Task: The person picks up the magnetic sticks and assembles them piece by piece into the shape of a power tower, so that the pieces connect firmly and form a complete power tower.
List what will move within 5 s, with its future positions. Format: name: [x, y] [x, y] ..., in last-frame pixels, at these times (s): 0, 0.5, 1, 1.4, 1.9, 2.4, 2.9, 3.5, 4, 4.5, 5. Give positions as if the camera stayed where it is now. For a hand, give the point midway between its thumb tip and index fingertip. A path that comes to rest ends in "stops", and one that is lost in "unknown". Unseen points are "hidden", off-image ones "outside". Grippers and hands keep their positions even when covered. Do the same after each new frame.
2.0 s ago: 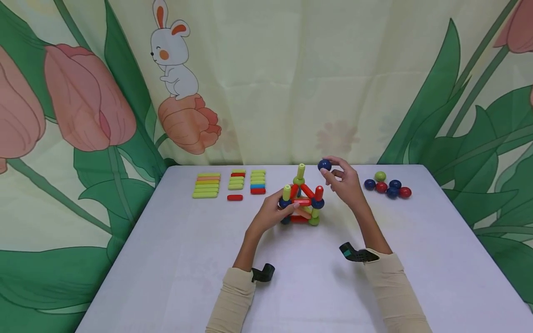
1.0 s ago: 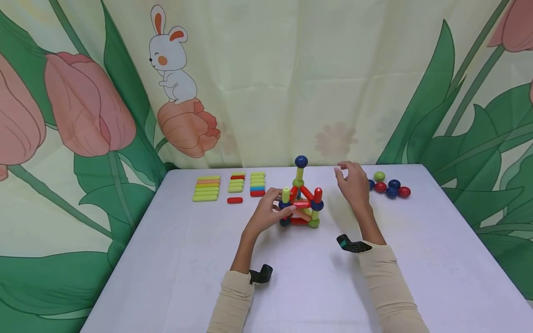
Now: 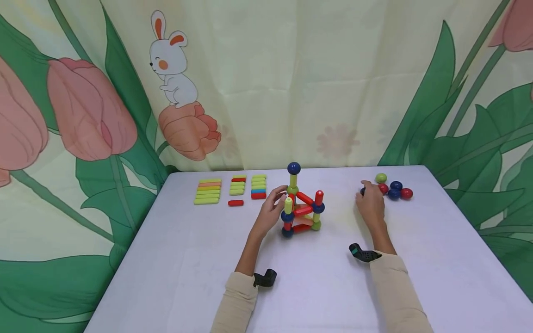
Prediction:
dark blue magnetic ball: [293, 168] [290, 172] [288, 175] [284, 182] [284, 186] [284, 186] [283, 188] [285, 191] [286, 191] [290, 192] [290, 193]
dark blue magnetic ball: [364, 191] [360, 195] [340, 189] [331, 182] [321, 187] [322, 187] [316, 177] [309, 171] stops
red magnetic ball: [383, 189] [383, 189] [383, 189] [383, 189] [383, 189] [383, 189] [382, 188] [367, 195] [359, 192] [338, 180] [327, 188]
left hand: [289, 192] [290, 193] [291, 198] [294, 208] [295, 211] [296, 211] [299, 209] [303, 207] [301, 211] [305, 212] [306, 211]
right hand: [365, 188] [362, 194] [338, 185] [334, 179] [326, 187] [348, 179] [383, 184] [370, 193] [358, 190] [342, 180] [330, 189]

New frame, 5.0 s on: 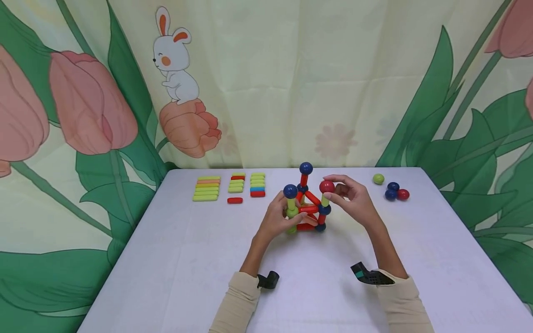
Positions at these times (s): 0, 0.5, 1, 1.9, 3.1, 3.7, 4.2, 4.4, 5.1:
red magnetic ball: [326, 187] [327, 186] [327, 186] [324, 200] stops
long lime green magnetic stick: [205, 198] [205, 198] [205, 198] [204, 203] [287, 184] [298, 193] stops
left hand: [304, 210] [300, 209] [264, 203] [204, 203] [288, 193] [290, 200] [292, 195] [280, 191] [210, 194]
right hand: [329, 187] [327, 197] [326, 211] [330, 223] [319, 176] [317, 174] [313, 176] [311, 186] [314, 195]

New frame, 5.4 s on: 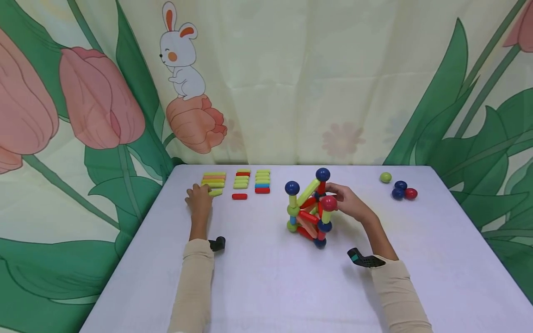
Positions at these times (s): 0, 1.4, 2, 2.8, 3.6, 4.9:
dark blue magnetic ball: [291, 188] [296, 177] [296, 177] [297, 179] [300, 176] [308, 170]
dark blue magnetic ball: [323, 174] [333, 185] [333, 185] [333, 185] [333, 188] [331, 191]
red magnetic ball: [329, 203] [309, 206] [309, 207] [309, 207] [303, 204] [293, 193]
long lime green magnetic stick: [213, 193] [292, 207] [298, 202] [299, 200] [299, 195] [302, 186]
left hand: [212, 194] [296, 206] [305, 204] [306, 185] [246, 184] [215, 194]
right hand: [323, 196] [325, 204] [326, 205] [326, 203] [325, 208] [321, 210]

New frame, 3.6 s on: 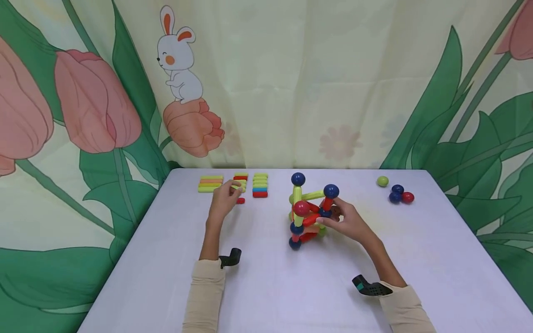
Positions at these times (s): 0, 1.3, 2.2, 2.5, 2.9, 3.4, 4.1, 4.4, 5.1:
dark blue magnetic ball: [298, 179] [306, 173] stops
dark blue magnetic ball: [331, 191] [329, 194] [327, 199] stops
red magnetic ball: [301, 208] [291, 196] [288, 196] stops
long lime green magnetic stick: [208, 190] [213, 193] [268, 211] [288, 216] [299, 215] [301, 209] stops
short red magnetic stick: [240, 201] [240, 201] [240, 201] [240, 201] [240, 201] [240, 201] [240, 201] [240, 201] [251, 192]
left hand: [244, 187] [212, 198] [272, 214] [290, 216] [305, 217] [308, 212] [265, 202] [238, 203] [256, 195]
right hand: [323, 212] [319, 214] [324, 223] [322, 225] [321, 227] [321, 226] [323, 222] [330, 211] [337, 198]

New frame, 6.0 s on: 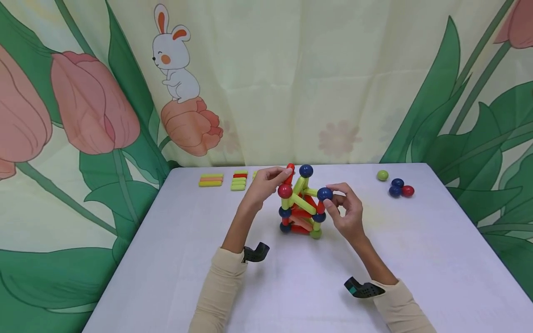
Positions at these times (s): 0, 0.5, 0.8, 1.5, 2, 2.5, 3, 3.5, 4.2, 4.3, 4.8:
short red magnetic stick: hidden hidden hidden [262, 192] [262, 194] [273, 169] [288, 179] [304, 191] [304, 194] stops
left hand: [294, 173] [299, 182] [294, 177] [265, 193] [264, 199] [278, 171] [292, 180] [307, 191] [283, 176] [276, 179] [264, 193]
right hand: [330, 194] [330, 195] [329, 195] [329, 195] [329, 195] [330, 195] [329, 194] [328, 195] [325, 200] [323, 203] [314, 212]

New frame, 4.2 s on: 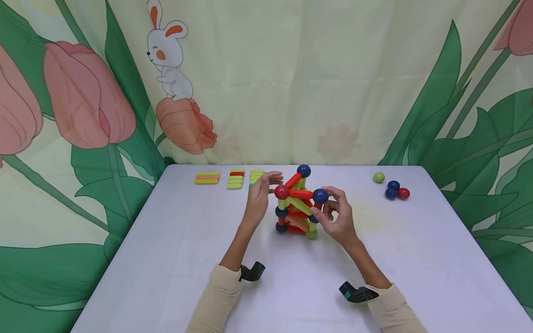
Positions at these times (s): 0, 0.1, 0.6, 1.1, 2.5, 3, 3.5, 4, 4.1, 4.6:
dark blue magnetic ball: [304, 170] [304, 170] [301, 171] [290, 174] [286, 173] stops
dark blue magnetic ball: [320, 196] [320, 196] [319, 197] [320, 192] [321, 181] stops
red magnetic ball: [281, 191] [281, 191] [279, 192] [284, 203] [299, 204] stops
long lime green magnetic stick: [297, 186] [297, 186] [295, 186] hidden [290, 199] stops
long lime green magnetic stick: [300, 205] [300, 205] [297, 206] [302, 208] [311, 203] stops
short red magnetic stick: [301, 194] [301, 194] [299, 195] [302, 197] [312, 191] stops
short light blue magnetic stick: [252, 186] [253, 187] [259, 190] [278, 156] [307, 175] [303, 179] stops
short lime green magnetic stick: [234, 187] [234, 187] [234, 187] [234, 187] [234, 187] [234, 187] [238, 187] [242, 186] [250, 180] [284, 159]
left hand: [281, 176] [273, 178] [261, 192] [282, 159] [308, 173] [297, 162] [241, 184] [247, 187] [257, 180] [287, 159]
right hand: [322, 201] [320, 204] [311, 213] [314, 211] [330, 180] [326, 185] [318, 202] stops

